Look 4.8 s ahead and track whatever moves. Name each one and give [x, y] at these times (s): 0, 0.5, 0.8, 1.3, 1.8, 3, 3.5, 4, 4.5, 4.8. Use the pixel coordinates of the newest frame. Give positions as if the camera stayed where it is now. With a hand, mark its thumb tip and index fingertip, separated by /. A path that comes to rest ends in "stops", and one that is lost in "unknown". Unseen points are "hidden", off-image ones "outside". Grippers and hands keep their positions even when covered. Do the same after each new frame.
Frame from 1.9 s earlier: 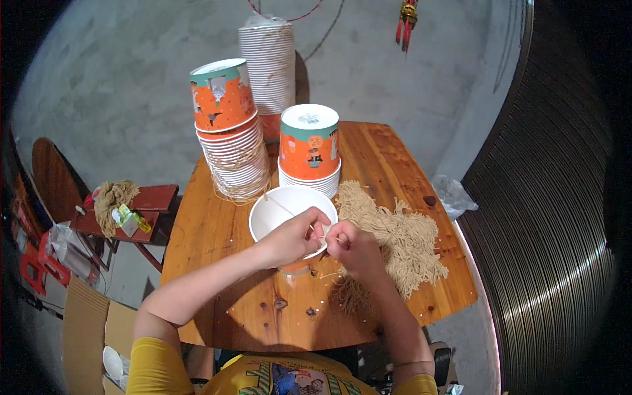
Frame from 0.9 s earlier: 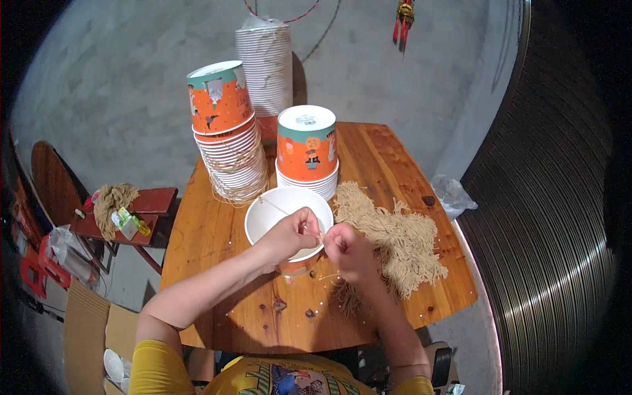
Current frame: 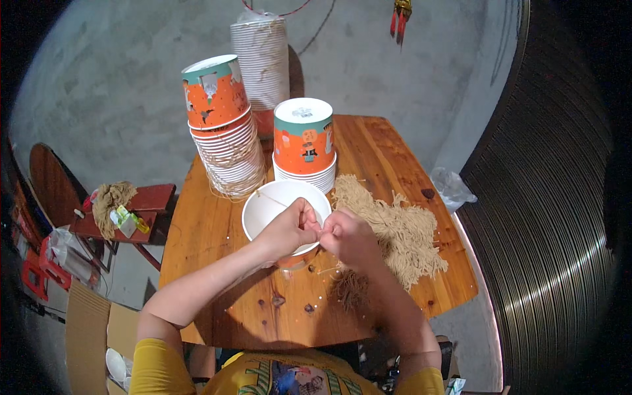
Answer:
orange and teal paper bucket: [286, 222] [288, 223] [289, 223] [289, 224] [289, 224] [291, 221] [289, 226] [281, 230] [285, 230] [277, 246]
piece of tan twine: [283, 205] [282, 206] [284, 207] [284, 209] [290, 209] [308, 217] [298, 209] [284, 210] [286, 204] [287, 228]
left hand: [320, 236]/[312, 221] [317, 236]/[310, 222] [320, 239]/[313, 224] [322, 241]/[318, 229] [314, 240]/[312, 237] [307, 236]/[300, 232] [288, 263]/[280, 256] [283, 237]/[281, 249] [290, 270]/[282, 262] [267, 254]/[272, 246]
right hand: [325, 232]/[327, 229] [326, 236]/[327, 232] [326, 235]/[327, 236] [329, 235]/[331, 232] [332, 237]/[332, 233] [337, 252]/[339, 244] [315, 230]/[316, 226] [287, 231]/[291, 229] [291, 222]/[296, 220] [305, 214]/[299, 213]

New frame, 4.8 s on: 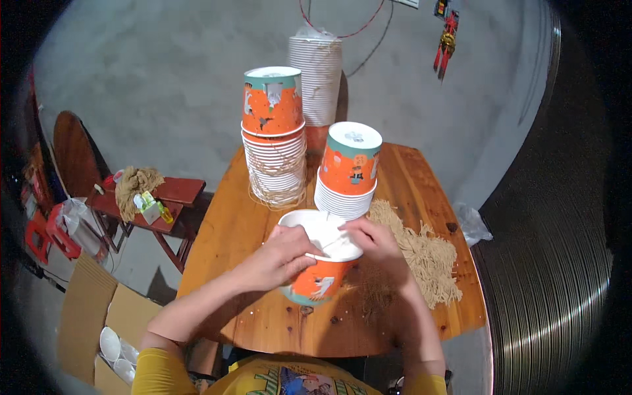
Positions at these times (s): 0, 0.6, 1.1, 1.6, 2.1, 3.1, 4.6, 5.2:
orange and teal paper bucket: [318, 257] [258, 66] [276, 75] [277, 101] stops
orange and teal paper bucket: [351, 160] [351, 160] [351, 160] [349, 156] [358, 125] [328, 240] [335, 242] [337, 243]
piece of tan twine: hidden hidden hidden hidden hidden [357, 287] [354, 266] [360, 270]
left hand: [313, 264]/[319, 257] [172, 48]/[203, 33] [267, 66]/[246, 41] [269, 105]/[248, 75] [318, 162]/[321, 157] [311, 245]/[316, 239] [335, 270]/[340, 259] [337, 267]/[341, 258]
right hand: [352, 231]/[344, 229] [323, 88]/[321, 90] [316, 115]/[313, 118] [355, 154]/[360, 148] [384, 122]/[389, 120] [379, 279]/[381, 273] [360, 267]/[355, 256] [366, 261]/[362, 265]

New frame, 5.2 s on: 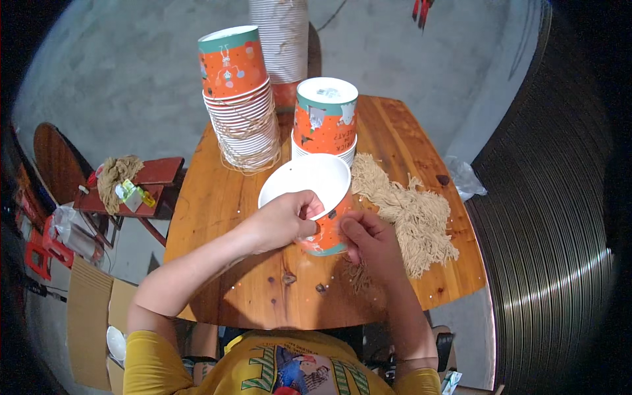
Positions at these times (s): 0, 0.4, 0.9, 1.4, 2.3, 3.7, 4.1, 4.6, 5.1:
orange and teal paper bucket: [311, 204] [320, 204] [321, 202] [320, 200] [309, 201] [323, 211] [324, 210] [315, 212] [273, 209]
piece of tan twine: [338, 232] [335, 221] [342, 236] [334, 240] [340, 230] [344, 231] [349, 229] [352, 213] [321, 204]
left hand: [312, 231]/[316, 220] [334, 224]/[341, 215] [330, 229]/[337, 223] [327, 225]/[332, 220] [332, 222]/[328, 222] [342, 205]/[341, 208] [347, 212]/[346, 213] [349, 226]/[348, 233] [312, 228]/[313, 234]
right hand: [343, 222]/[339, 226] [344, 221]/[342, 221] [347, 237]/[351, 234] [332, 242]/[340, 238] [339, 233]/[339, 237] [354, 231]/[360, 227] [365, 221]/[370, 218] [347, 194]/[350, 192] [305, 156]/[303, 164]

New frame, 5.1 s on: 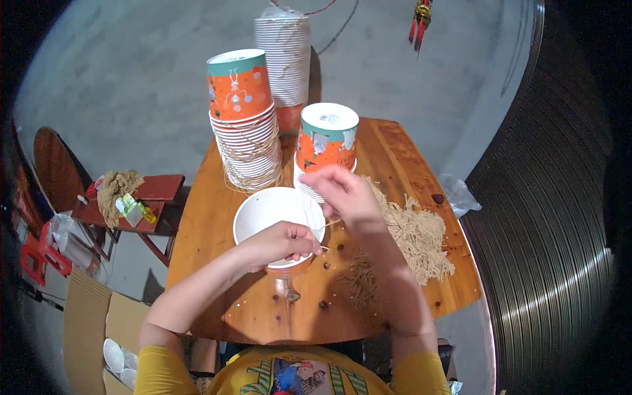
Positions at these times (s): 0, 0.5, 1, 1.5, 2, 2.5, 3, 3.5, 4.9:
piece of tan twine: [327, 226] [326, 243] [321, 234] [327, 241] [324, 244] stops
left hand: [318, 248]/[318, 254] [323, 246]/[321, 249] [319, 253]/[321, 236] [317, 253]/[320, 229] [303, 244]/[308, 223] [312, 254]/[319, 232] [311, 249]/[308, 245] [312, 249]/[312, 240] [318, 250]/[317, 235]
right hand: [312, 181]/[310, 188] [328, 252]/[332, 250] [333, 242]/[339, 220] [333, 247]/[328, 227] [310, 239]/[318, 241] [321, 254]/[325, 248] [323, 253]/[328, 247] [323, 250]/[328, 248] [330, 237]/[329, 245]

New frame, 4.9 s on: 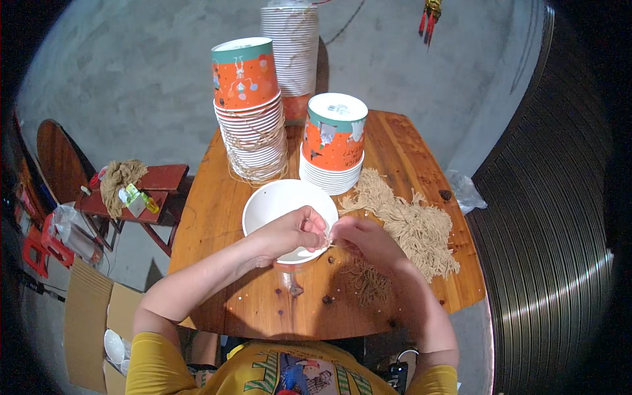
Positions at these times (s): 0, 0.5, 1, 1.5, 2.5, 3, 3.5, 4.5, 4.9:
orange and teal paper bucket: [290, 223] [293, 222] [292, 223] [293, 223] [293, 220] [289, 214] [302, 225] [309, 219] [282, 208]
piece of tan twine: [328, 239] [327, 243] [324, 245] [328, 250] [330, 253] [332, 238] [312, 231] [317, 207] [317, 192]
left hand: [322, 244]/[322, 228] [324, 249]/[326, 235] [315, 244]/[313, 242] [318, 247]/[314, 245] [313, 244]/[308, 241] [316, 249]/[304, 236] [311, 250]/[303, 249] [273, 251]/[276, 242] [239, 200]/[247, 192]
right hand: [335, 230]/[333, 238] [332, 243]/[339, 237] [333, 249]/[336, 244] [327, 256]/[333, 243] [336, 258]/[340, 252] [345, 243]/[345, 237] [317, 218]/[316, 217] [335, 192]/[328, 194] [404, 206]/[398, 199]

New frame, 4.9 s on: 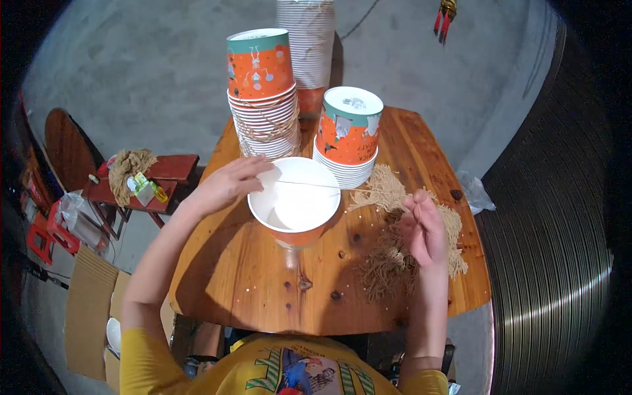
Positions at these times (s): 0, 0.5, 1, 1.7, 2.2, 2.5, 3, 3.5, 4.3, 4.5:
piece of tan twine: [331, 187] [312, 207] [335, 200] [329, 215] [318, 210] [316, 209] [318, 206] [306, 209] [332, 207] [335, 214]
left hand: [251, 192]/[260, 184] [360, 240]/[366, 224] [331, 261]/[327, 249] [314, 233]/[310, 222] [305, 237]/[314, 216] [301, 237]/[311, 217] [298, 210]/[296, 213] [311, 197]/[311, 199] [330, 218]/[333, 221] [330, 218]/[333, 221]
right hand: [418, 204]/[412, 197] [379, 218]/[370, 213] [344, 249]/[344, 237] [350, 235]/[355, 233] [326, 230]/[335, 225] [324, 228]/[331, 224] [313, 223]/[320, 221] [319, 219]/[323, 220] [338, 207]/[341, 206] [338, 221]/[342, 214]

